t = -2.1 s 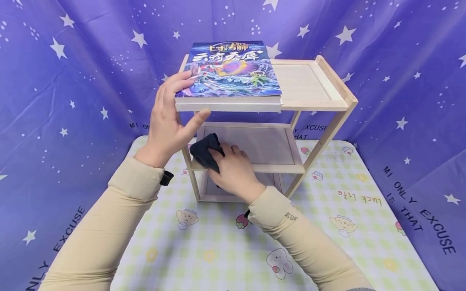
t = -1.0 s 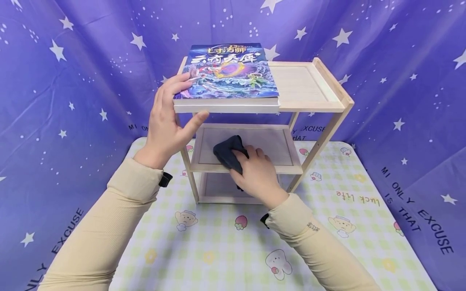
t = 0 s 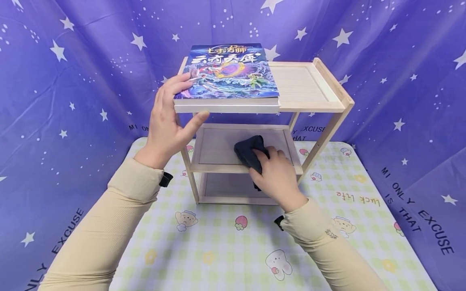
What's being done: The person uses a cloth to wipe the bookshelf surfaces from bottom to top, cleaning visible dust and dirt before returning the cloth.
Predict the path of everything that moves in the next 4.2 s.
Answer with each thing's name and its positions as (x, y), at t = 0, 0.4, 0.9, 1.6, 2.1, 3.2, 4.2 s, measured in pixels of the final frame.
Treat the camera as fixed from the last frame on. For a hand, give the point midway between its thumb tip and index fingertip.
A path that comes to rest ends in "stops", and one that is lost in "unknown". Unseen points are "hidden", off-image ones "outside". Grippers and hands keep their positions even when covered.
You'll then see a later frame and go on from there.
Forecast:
dark gray cloth: (251, 153) (259, 152) (268, 152) (280, 154) (279, 154) (271, 154) (257, 153)
right hand: (259, 159) (267, 158) (276, 158) (289, 159) (288, 158) (279, 159) (264, 159)

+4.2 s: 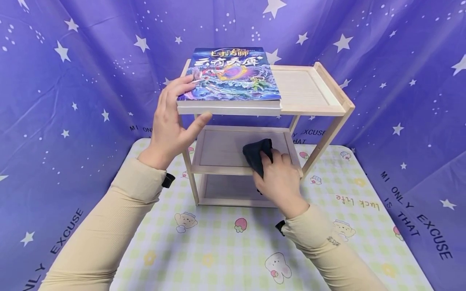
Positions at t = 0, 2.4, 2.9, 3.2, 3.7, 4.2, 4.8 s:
dark gray cloth: (258, 155) (221, 155) (214, 155) (212, 156) stops
right hand: (265, 161) (227, 163) (220, 163) (216, 163) (213, 163) (213, 164) (218, 167)

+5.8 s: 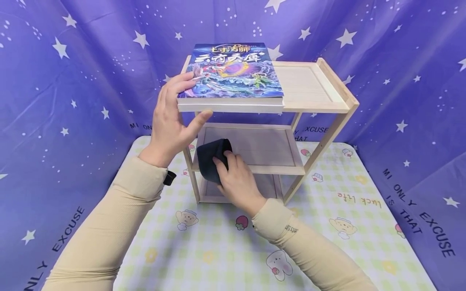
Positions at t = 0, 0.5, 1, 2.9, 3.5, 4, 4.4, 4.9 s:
dark gray cloth: (213, 159) (215, 161) (217, 161) (257, 163) (268, 164) (277, 164) (282, 164) (282, 166)
right hand: (222, 169) (224, 170) (226, 170) (268, 172) (279, 173) (288, 173) (293, 173) (287, 173)

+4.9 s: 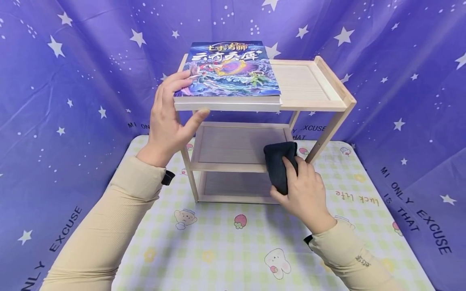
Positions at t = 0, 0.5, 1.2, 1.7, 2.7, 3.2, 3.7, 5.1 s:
dark gray cloth: (280, 165) (279, 162) (280, 163) (286, 167) (295, 165) (309, 154) (324, 125) (298, 86)
right hand: (285, 171) (283, 168) (288, 170) (294, 172) (301, 172) (317, 161) (334, 131) (306, 80)

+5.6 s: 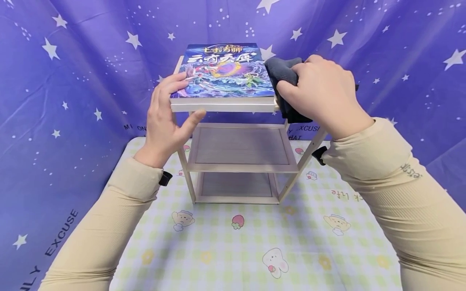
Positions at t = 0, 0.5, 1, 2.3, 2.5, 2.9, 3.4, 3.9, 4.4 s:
dark gray cloth: (291, 86) (290, 85) (289, 82) (286, 74) (288, 73) (292, 75) (296, 78) (299, 85) (299, 89)
right hand: (298, 82) (296, 81) (294, 79) (294, 68) (297, 68) (298, 68) (300, 73) (304, 80) (310, 88)

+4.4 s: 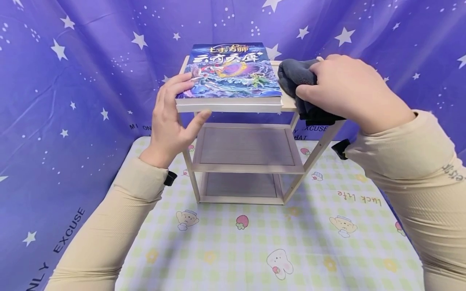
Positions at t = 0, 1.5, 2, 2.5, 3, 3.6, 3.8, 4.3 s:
dark gray cloth: (307, 89) (297, 83) (290, 75) (292, 76) (297, 82) (300, 89) (298, 91) (298, 93)
right hand: (317, 88) (305, 75) (299, 68) (298, 68) (299, 74) (305, 84) stops

